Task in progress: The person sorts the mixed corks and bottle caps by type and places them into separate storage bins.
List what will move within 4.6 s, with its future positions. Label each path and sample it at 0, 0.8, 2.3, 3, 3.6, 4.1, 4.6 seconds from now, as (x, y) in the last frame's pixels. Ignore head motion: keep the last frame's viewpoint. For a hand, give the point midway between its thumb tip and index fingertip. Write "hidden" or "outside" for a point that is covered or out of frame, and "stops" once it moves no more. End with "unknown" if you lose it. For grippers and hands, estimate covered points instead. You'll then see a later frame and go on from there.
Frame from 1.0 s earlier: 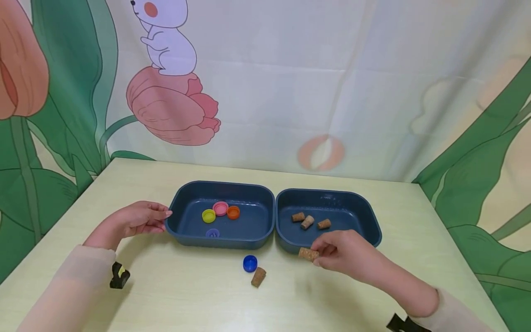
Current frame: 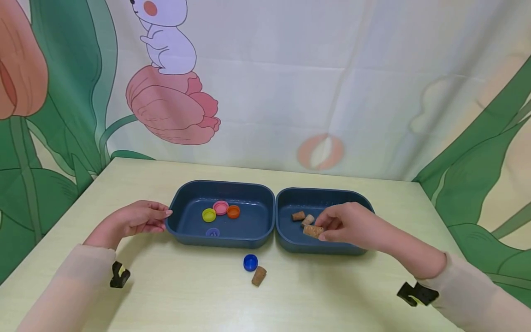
light brown cork: (313, 231) (317, 209) (324, 200) (320, 208) (319, 210) stops
right hand: (305, 227) (310, 207) (315, 196) (312, 203) (309, 204) stops

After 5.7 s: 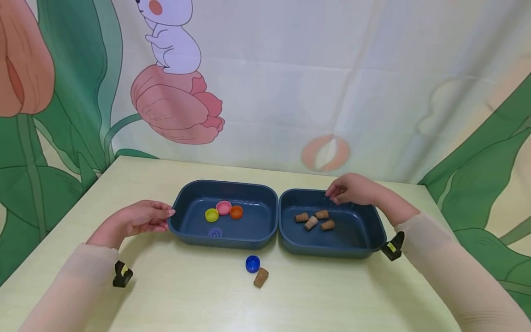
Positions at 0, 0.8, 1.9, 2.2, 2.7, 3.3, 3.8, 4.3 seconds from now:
right hand: (317, 195) (308, 215) (271, 261) (265, 262) (260, 262) (257, 261) (256, 262) (262, 263)

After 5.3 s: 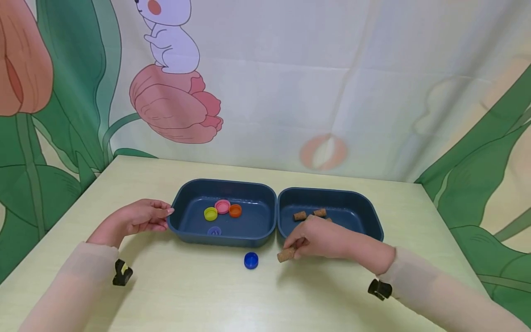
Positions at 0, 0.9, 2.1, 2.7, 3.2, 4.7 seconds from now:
brown cork: (286, 255) (307, 226) (318, 210) (314, 227) (313, 233) (313, 235)
right hand: (281, 245) (300, 220) (308, 202) (304, 219) (305, 223) (306, 208)

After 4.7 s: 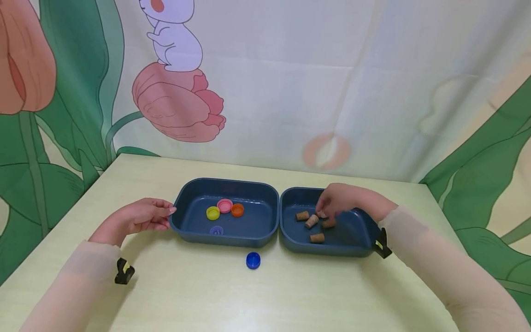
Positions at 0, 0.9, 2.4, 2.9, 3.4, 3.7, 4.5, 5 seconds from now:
blue bottle cap: (253, 261) (253, 261) (253, 261) (253, 261) (253, 261) (255, 262) (256, 255) (257, 217)
right hand: (309, 208) (308, 212) (265, 249) (255, 251) (250, 251) (250, 251) (252, 245) (252, 212)

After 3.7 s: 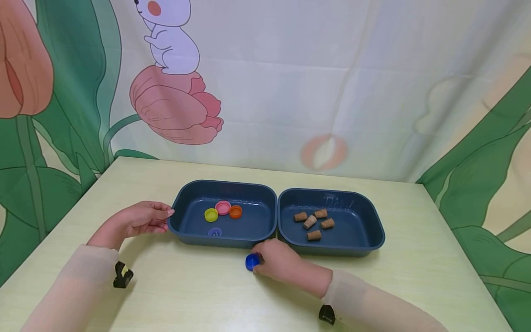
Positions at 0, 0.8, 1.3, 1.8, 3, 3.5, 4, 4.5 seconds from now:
blue bottle cap: (253, 263) (254, 256) (255, 218) (249, 206) (235, 219) (233, 228) stops
right hand: (248, 252) (250, 246) (250, 213) (244, 201) (232, 212) (231, 219) stops

